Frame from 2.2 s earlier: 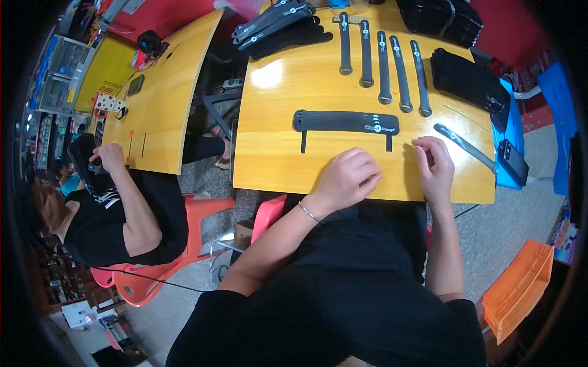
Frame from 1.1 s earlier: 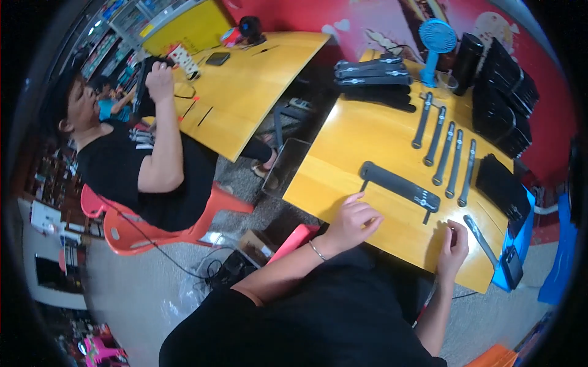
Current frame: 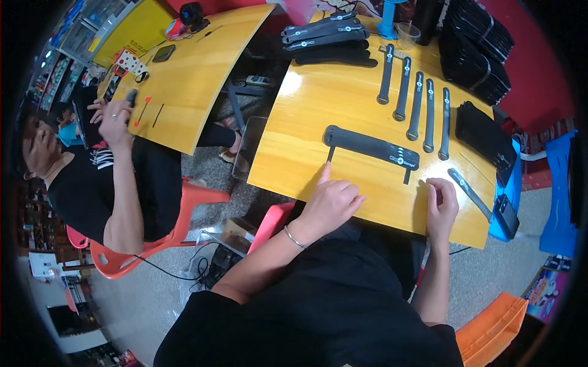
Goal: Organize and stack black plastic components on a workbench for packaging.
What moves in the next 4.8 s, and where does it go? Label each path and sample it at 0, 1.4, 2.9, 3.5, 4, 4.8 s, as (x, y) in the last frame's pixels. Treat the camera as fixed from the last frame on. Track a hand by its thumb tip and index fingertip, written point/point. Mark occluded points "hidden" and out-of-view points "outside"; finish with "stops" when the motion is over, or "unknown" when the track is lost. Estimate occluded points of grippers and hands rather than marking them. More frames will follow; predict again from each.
black strap with white logo: (471, 194) (471, 194) (471, 194) (471, 194) (452, 193) (385, 223)
left hand: (365, 195)/(353, 198) (361, 198)/(350, 200) (357, 194)/(346, 197) (355, 195)/(346, 197) (358, 194)/(348, 195) (383, 221)/(386, 217)
right hand: (435, 184)/(434, 181) (434, 185)/(435, 179) (429, 185)/(430, 182) (429, 187)/(433, 181) (452, 190)/(457, 184) (391, 221)/(378, 238)

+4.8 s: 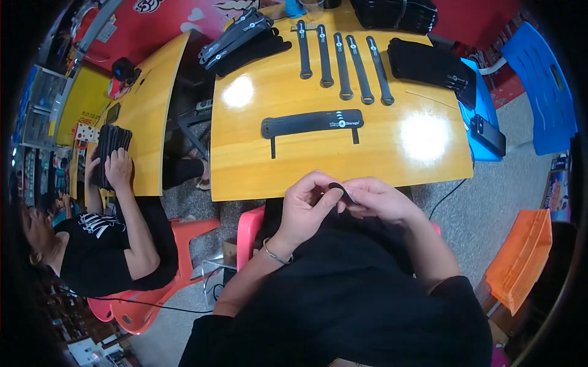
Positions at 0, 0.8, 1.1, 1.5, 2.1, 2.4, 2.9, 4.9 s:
black strap with white logo: (342, 192) (341, 196) (325, 188) (317, 189) (341, 187) (342, 187) (336, 186) (335, 191)
left hand: (340, 190)/(341, 186) (334, 194)/(332, 189) (294, 182)/(286, 177) (275, 179)/(268, 176) (289, 175)/(293, 165) (325, 194)/(322, 177) (315, 188)/(311, 182) (313, 190)/(312, 187)
right hand: (347, 187)/(343, 209) (350, 184)/(352, 199) (354, 182)/(355, 193) (355, 185)/(354, 190) (376, 173)/(374, 177) (373, 174)/(373, 179) (372, 177)/(369, 180) (371, 184)/(368, 184)

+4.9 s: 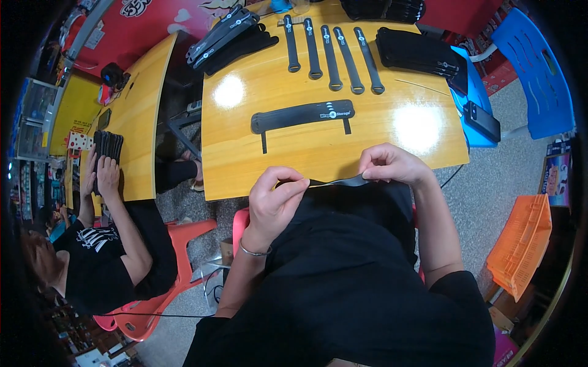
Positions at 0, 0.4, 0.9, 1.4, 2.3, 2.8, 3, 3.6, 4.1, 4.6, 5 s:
black strap with white logo: (329, 183) (329, 182) (326, 181) (360, 172) (310, 150) (310, 135) (310, 134) stops
left hand: (306, 183)/(306, 180) (305, 185)/(307, 180) (297, 177)/(290, 166) (332, 194)/(332, 179) (265, 158)/(267, 151) (260, 142)/(260, 136) stops
right hand: (365, 174)/(363, 174) (366, 174)/(362, 173) (370, 197)/(365, 192) (349, 176)/(358, 162) (368, 139)/(362, 135) (368, 129)/(368, 121) (367, 128)/(370, 122) (364, 123)/(366, 119) (361, 122)/(366, 117) stops

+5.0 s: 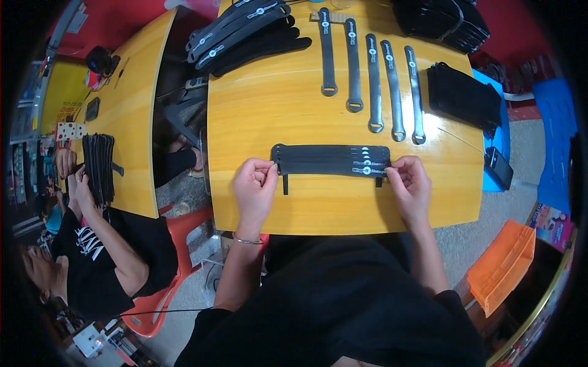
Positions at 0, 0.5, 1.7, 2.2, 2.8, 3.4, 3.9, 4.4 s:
black strap with white logo: (332, 168) (334, 166) (334, 164) (334, 165) (335, 164) (334, 165) (338, 170) (348, 182)
right hand: (390, 167)/(397, 164) (388, 164)/(398, 163) (387, 163)/(399, 164) (388, 163)/(399, 165) (387, 163)/(399, 165) (387, 164)/(399, 163) (395, 162)/(401, 158) (357, 205)/(367, 168)

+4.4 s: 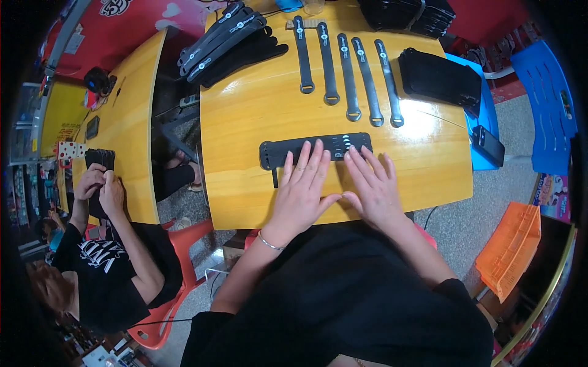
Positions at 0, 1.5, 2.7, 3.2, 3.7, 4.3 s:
black strap with white logo: (390, 82) (386, 83) (424, 112) (441, 150) (439, 137) (439, 137)
black strap with white logo: (368, 81) (371, 81) (375, 77) (294, 80) (337, 197) (320, 171)
left hand: (338, 191)/(328, 149) (350, 183)/(346, 144) (362, 92)/(368, 98) (282, 101)/(284, 101) (321, 203)/(318, 196) (273, 178)/(278, 170)
right hand: (346, 193)/(351, 156) (388, 94)/(395, 86) (448, 138)/(447, 134) (462, 163)/(462, 153) (375, 190)/(368, 180) (376, 166)/(371, 154)

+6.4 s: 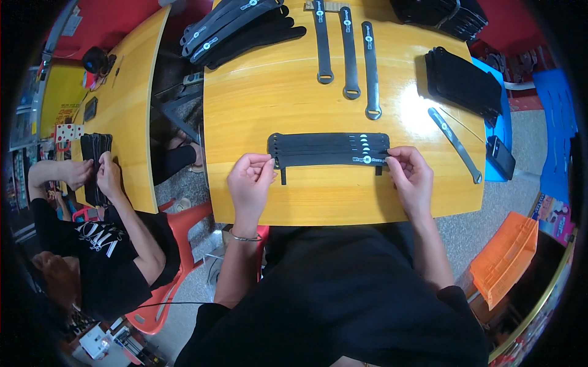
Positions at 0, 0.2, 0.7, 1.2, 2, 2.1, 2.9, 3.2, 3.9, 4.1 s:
left hand: (274, 159)/(271, 157) (274, 159)/(271, 157) (273, 160)/(271, 157) (273, 160)/(271, 157) (273, 160)/(270, 158) (273, 159)/(271, 157) (276, 158)/(272, 156) (277, 157)/(274, 157) (280, 163)/(276, 151) (332, 182)/(327, 144)

